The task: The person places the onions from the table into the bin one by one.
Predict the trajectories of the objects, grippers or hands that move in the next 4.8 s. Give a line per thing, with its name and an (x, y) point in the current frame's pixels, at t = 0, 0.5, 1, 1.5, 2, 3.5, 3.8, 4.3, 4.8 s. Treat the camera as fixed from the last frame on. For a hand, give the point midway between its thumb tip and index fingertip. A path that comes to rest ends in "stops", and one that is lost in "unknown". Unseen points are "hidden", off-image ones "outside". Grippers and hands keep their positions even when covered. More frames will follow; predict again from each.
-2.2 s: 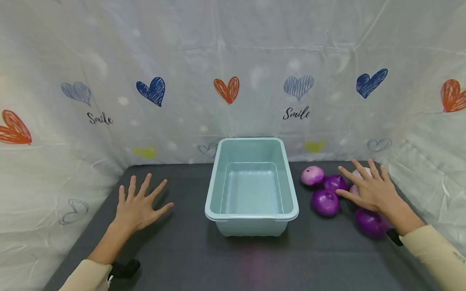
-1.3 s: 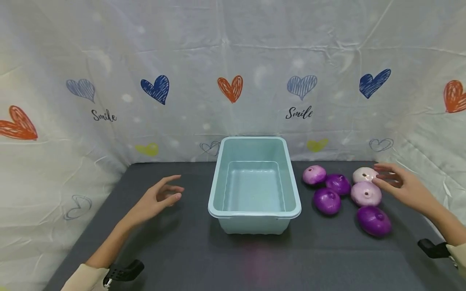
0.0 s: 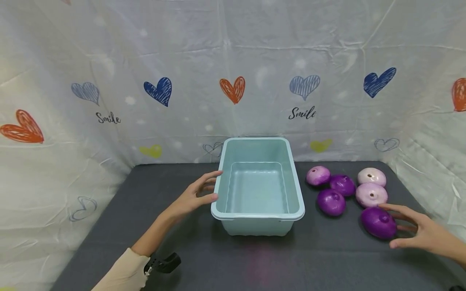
dark purple onion: (379, 222) (377, 225) (380, 221) (367, 196) (347, 182) (300, 154) (291, 158) (264, 180) (264, 180)
right hand: (365, 220) (358, 221) (362, 216) (350, 193) (332, 179) (289, 152) (283, 153) (296, 155) (319, 158)

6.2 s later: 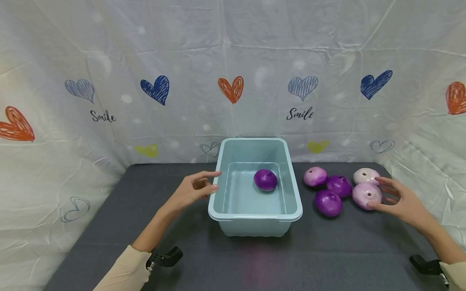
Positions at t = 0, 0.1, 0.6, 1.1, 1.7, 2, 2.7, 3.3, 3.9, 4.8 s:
pale pink onion: (367, 196) (367, 196) (366, 196) (366, 197) (369, 185) (365, 179) (346, 169) (328, 159) (312, 153) (280, 165)
right hand: (353, 190) (353, 191) (347, 194) (349, 194) (351, 183) (347, 177) (330, 167) (313, 157) (298, 152) (276, 154)

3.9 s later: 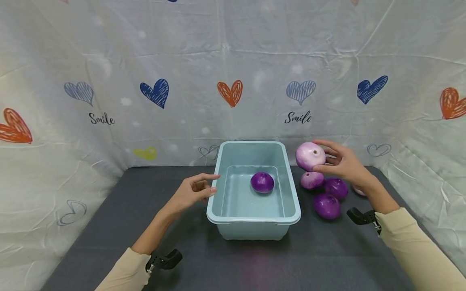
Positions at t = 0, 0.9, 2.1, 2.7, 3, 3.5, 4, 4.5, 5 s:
pale pink onion: (310, 156) (279, 167) (243, 213) stops
whitish pink onion: (360, 189) (360, 189) (360, 189) (360, 189) (360, 189) (360, 189) (365, 181) (365, 182) (371, 181)
right hand: (296, 155) (275, 157) (331, 166) (358, 173) (359, 176) (356, 179) (348, 181) (349, 181) (353, 179)

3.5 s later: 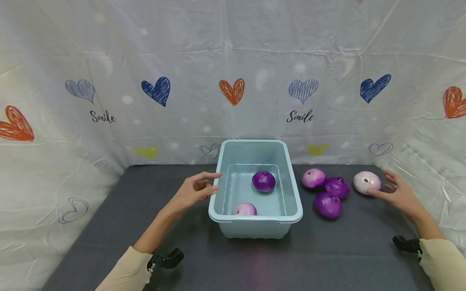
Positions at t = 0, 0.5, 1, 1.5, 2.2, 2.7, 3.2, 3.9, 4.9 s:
whitish pink onion: (367, 183) (366, 182) (367, 182) (373, 181) (369, 175) (352, 173) (338, 170) (319, 164) (285, 159)
right hand: (357, 178) (349, 180) (350, 180) (355, 179) (352, 173) (337, 172) (323, 168) (303, 162) (272, 157)

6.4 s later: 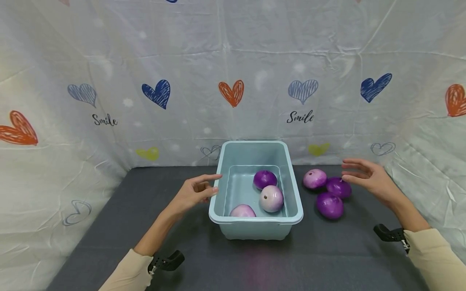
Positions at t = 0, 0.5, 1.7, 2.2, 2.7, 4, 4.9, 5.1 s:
purple onion with pale underside: (339, 188) (339, 188) (339, 187) (342, 185) (347, 182) (332, 177) (306, 170) (302, 167)
right hand: (326, 168) (330, 176) (322, 182) (326, 180) (331, 177) (318, 172) (296, 166) (292, 163)

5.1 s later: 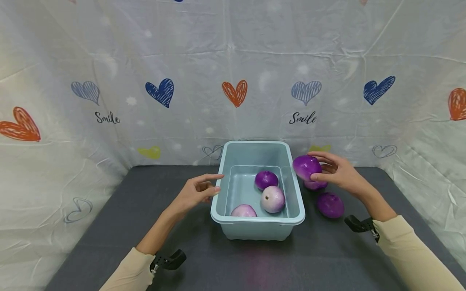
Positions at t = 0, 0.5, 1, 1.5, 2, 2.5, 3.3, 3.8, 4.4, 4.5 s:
purple onion with pale underside: (307, 167) (298, 161) (287, 163) (271, 213) stops
right hand: (294, 164) (285, 159) (275, 159) (276, 161) (297, 166) (313, 178) (316, 198) (314, 201) stops

